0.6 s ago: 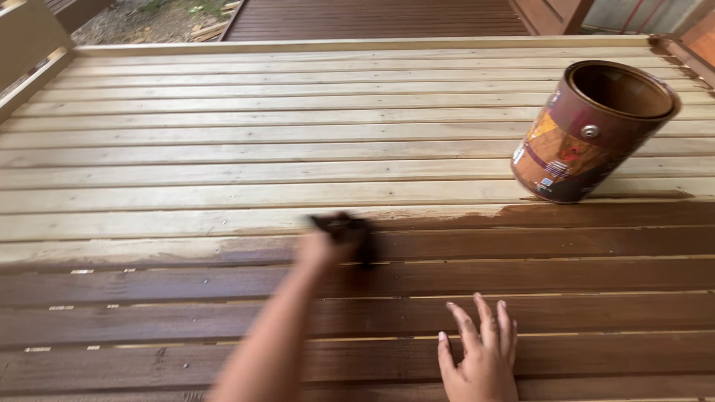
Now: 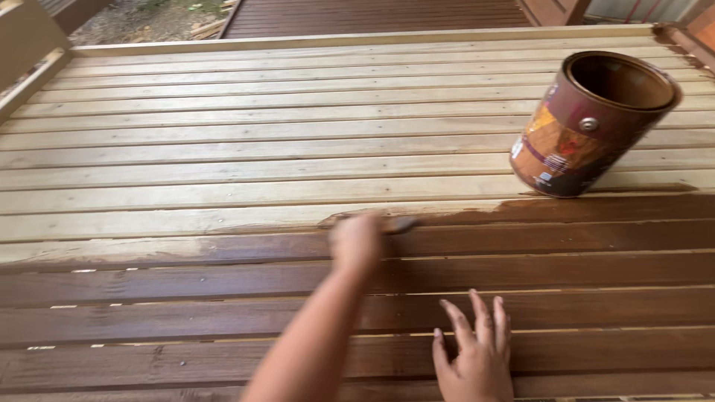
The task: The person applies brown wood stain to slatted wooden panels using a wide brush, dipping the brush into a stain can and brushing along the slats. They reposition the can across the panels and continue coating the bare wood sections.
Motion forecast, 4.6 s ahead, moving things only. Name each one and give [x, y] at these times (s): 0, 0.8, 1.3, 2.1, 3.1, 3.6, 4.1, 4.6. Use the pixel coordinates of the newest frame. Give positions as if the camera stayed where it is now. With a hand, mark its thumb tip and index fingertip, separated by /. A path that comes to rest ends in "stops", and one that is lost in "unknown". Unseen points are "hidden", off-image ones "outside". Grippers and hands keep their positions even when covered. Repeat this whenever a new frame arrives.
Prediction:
dark wide brush wrapped in cloth: [380, 227] [330, 225] [250, 237] [129, 249] [636, 225] [401, 229] [333, 235] [476, 230]
left hand: [370, 228]/[375, 232] [339, 217]/[334, 204] [252, 229]/[258, 224] [151, 250]/[140, 238] [654, 229]/[644, 217] [417, 224]/[412, 210] [360, 207]/[351, 196] [487, 212]/[480, 199]
right hand: [438, 332]/[445, 300] [443, 336]/[449, 303] [440, 336]/[447, 304] [436, 339]/[442, 306] [585, 355]/[643, 351] [553, 248]/[614, 221] [551, 146]/[652, 103] outside

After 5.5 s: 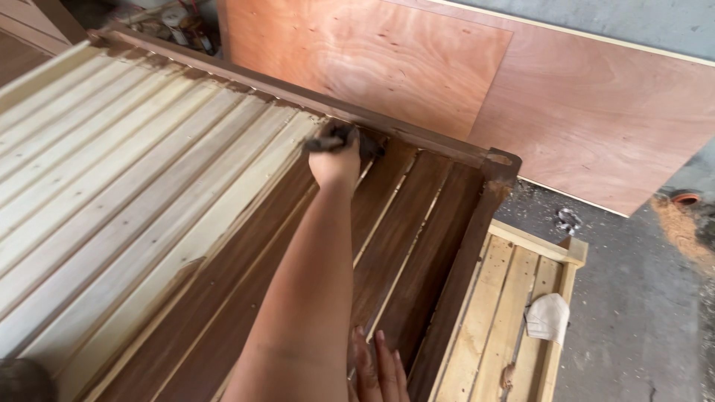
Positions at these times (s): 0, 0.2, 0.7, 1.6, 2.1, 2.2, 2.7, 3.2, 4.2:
dark wide brush wrapped in cloth: [344, 141] [342, 141] [200, 312] hidden hidden hidden outside outside hidden
open can of brown stain: [22, 382] [22, 382] [22, 382] [22, 382] [22, 382] [22, 382] [22, 382] outside outside
left hand: [358, 121]/[334, 110] [354, 143]/[343, 135] [220, 309]/[198, 288] unknown
right hand: [345, 366]/[354, 344] [334, 377]/[341, 353] [335, 370]/[344, 315] outside outside outside outside outside outside

